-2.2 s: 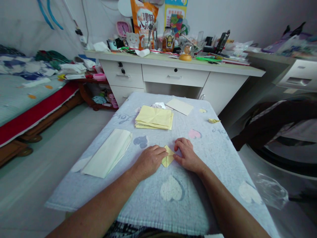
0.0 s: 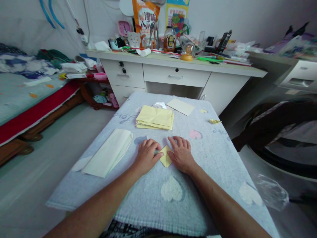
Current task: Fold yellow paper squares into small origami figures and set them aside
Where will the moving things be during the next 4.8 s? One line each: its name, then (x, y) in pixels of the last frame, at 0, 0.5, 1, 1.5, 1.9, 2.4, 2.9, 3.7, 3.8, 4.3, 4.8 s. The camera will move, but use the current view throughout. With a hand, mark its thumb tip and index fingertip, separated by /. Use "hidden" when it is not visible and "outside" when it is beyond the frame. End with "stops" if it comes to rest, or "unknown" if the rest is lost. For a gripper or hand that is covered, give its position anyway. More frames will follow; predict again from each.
small folded yellow paper: (166, 156) (165, 156) (167, 159) (168, 157) (168, 157) (166, 158) (169, 148) (169, 149) (169, 151) stops
left hand: (162, 153)/(160, 151) (157, 152)/(159, 151) (165, 155)/(171, 152) (165, 158)/(169, 156) (165, 155)/(171, 154) (165, 154)/(166, 153) (164, 150)/(161, 150) (164, 153)/(164, 151) (162, 154)/(164, 153) (163, 156)/(162, 157) (161, 155)/(161, 155)
right hand: (169, 151)/(169, 138) (167, 152)/(169, 138) (167, 151)/(169, 137) (175, 152)/(176, 136) (172, 155)/(174, 149) (170, 155)/(170, 151) (168, 153)/(170, 149) (177, 153)/(173, 151) (177, 153)/(174, 152) (173, 157)/(173, 157) (173, 154)/(174, 155)

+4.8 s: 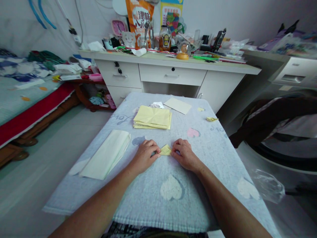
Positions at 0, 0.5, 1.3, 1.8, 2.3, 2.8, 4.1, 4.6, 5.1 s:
left hand: (159, 155)/(160, 155) (161, 155)/(161, 155) (159, 152)/(159, 153) (161, 152)/(159, 154) (161, 152)/(158, 154) (159, 152)/(158, 153) (159, 153)/(167, 145) (160, 153)/(159, 151) (162, 152)/(159, 150)
right hand: (172, 153)/(173, 154) (166, 154)/(167, 155) (173, 150)/(174, 152) (172, 150)/(175, 153) (172, 150)/(175, 153) (172, 150)/(175, 153) (165, 152)/(168, 136) (165, 152)/(168, 135) (169, 152)/(171, 134)

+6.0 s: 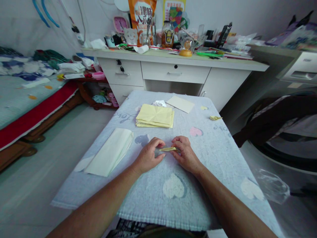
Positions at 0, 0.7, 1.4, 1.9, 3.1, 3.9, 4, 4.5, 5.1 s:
left hand: (163, 154)/(165, 148) (162, 147)/(163, 148) (162, 147)/(164, 148) (161, 150)/(162, 150) (165, 154)/(165, 148) (166, 151)/(166, 147) (166, 151)/(166, 152) (164, 148)/(162, 152) (167, 152)/(166, 147)
right hand: (171, 151)/(171, 149) (174, 154)/(169, 148) (174, 156)/(169, 144) (173, 160)/(168, 143) (169, 151)/(166, 149) (170, 149)/(173, 154) (169, 150)/(173, 155) (172, 148)/(176, 155) (170, 149)/(174, 147)

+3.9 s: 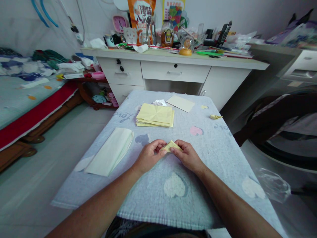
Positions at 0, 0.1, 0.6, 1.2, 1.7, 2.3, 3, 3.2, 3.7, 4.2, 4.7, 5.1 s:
small folded yellow paper: (171, 146) (170, 147) (168, 146) (170, 145) (171, 147) (169, 147) (167, 149) (168, 151) (170, 155) (169, 155) (171, 156) (169, 150)
left hand: (167, 150)/(167, 146) (167, 150)/(167, 151) (165, 147)/(162, 151) (167, 151)/(167, 146) (172, 155)/(169, 146) (170, 152)/(168, 142) (167, 150)/(165, 139) (169, 153)/(167, 140) (170, 153)/(169, 155) (171, 153)/(168, 156) (170, 154)/(169, 151) (165, 148)/(167, 148)
right hand: (171, 148)/(174, 153) (170, 149)/(174, 154) (173, 147)/(177, 154) (171, 148)/(175, 146) (169, 154)/(173, 146) (171, 150)/(173, 144) (173, 153)/(168, 151) (173, 148)/(173, 144) (170, 149)/(172, 153) (171, 148)/(173, 154) (170, 148)/(172, 152) (175, 150)/(172, 144)

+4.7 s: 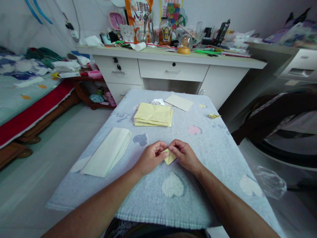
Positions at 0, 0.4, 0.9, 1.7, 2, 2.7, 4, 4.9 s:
small folded yellow paper: (169, 156) (167, 150) (164, 151) stops
left hand: (168, 154)/(167, 151) (163, 148)/(165, 148) (160, 152)/(165, 150) (162, 152)/(162, 152) (161, 150)/(161, 152) (160, 150)/(159, 152) (162, 149)/(167, 146) (161, 149)/(167, 146)
right hand: (168, 147)/(170, 152) (174, 150)/(170, 144) (169, 153)/(166, 150) (170, 151)/(169, 152) (170, 149)/(170, 151) (169, 147)/(171, 149) (169, 147)/(172, 147) (169, 148)/(171, 146)

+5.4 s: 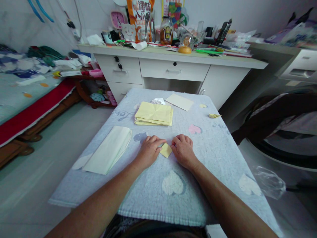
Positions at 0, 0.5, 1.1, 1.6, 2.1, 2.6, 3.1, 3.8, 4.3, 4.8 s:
small folded yellow paper: (166, 150) (165, 151) (166, 151) (168, 145) (166, 143) (165, 147) stops
left hand: (161, 148)/(167, 141) (164, 147)/(166, 145) (167, 147)/(164, 148) (166, 146)/(162, 147) (164, 143)/(162, 143) (163, 148)/(164, 148) (162, 152)/(165, 152) (162, 152)/(161, 154) (161, 148)/(160, 151) (161, 147)/(159, 149)
right hand: (171, 146)/(172, 145) (167, 148)/(169, 147) (168, 144)/(170, 148) (165, 148)/(169, 151) (168, 148)/(168, 146) (172, 148)/(168, 147) (171, 152)/(168, 151) (167, 152)/(166, 152) (169, 148)/(169, 149) (169, 146)/(170, 148)

